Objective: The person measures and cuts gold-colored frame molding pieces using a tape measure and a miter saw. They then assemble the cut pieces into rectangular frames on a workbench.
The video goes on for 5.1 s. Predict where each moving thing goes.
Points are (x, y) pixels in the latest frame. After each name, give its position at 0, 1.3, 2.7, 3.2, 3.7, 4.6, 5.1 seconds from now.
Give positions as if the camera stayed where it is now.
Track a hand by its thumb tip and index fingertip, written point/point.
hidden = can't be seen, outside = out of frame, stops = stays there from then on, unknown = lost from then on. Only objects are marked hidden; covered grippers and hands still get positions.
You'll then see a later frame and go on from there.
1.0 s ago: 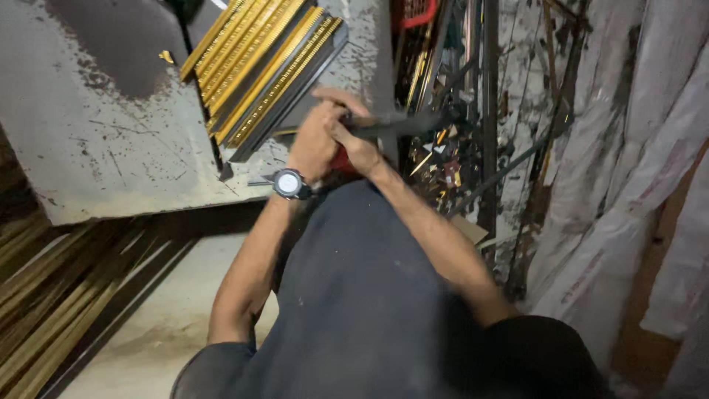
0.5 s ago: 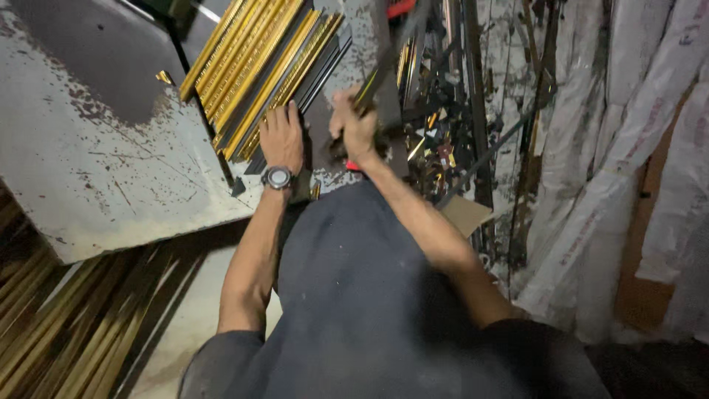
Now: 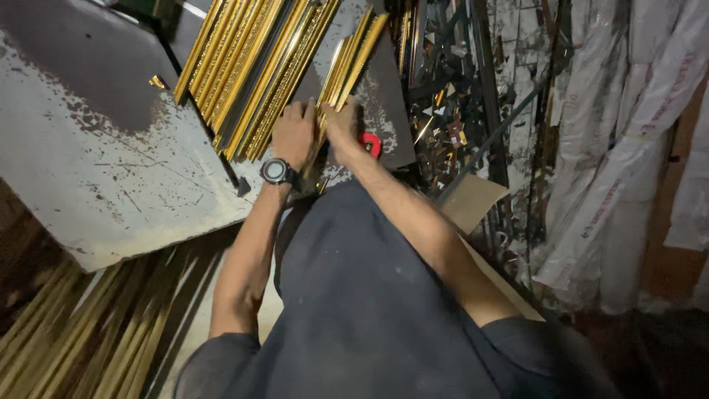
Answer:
bundle of thin gold molding strips: (341, 86) (339, 105) (340, 105) (340, 106) (342, 105) stops
bunch of patterned gold molding strips: (253, 64) (241, 70) (238, 76) (244, 77) (246, 74) (264, 75) (272, 75)
left hand: (317, 126)/(309, 99) (275, 91)/(268, 67) (281, 99)/(262, 65) (282, 107)/(282, 88) (288, 109)/(280, 82) (268, 87)/(250, 51) (268, 70)/(246, 43)
right hand: (326, 106)/(331, 102) (316, 111)/(364, 105) (320, 110)/(364, 104) (320, 112)/(365, 103) (320, 112)/(364, 104) (323, 111)/(367, 104) (327, 112)/(370, 103)

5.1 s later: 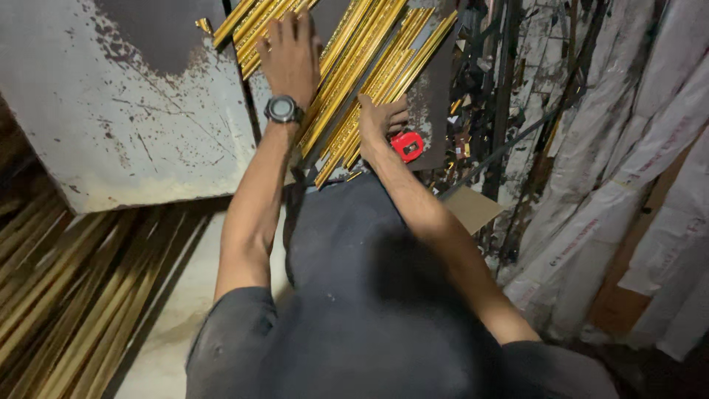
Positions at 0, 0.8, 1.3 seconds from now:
bundle of thin gold molding strips: (380, 94) (385, 90) (325, 72)
bunch of patterned gold molding strips: (321, 47) (341, 42) (322, 32)
left hand: (314, 39)/(300, 6) outside (318, 58)/(294, 29)
right hand: (360, 96)/(404, 98) (363, 87)/(405, 95) (308, 69)/(338, 74)

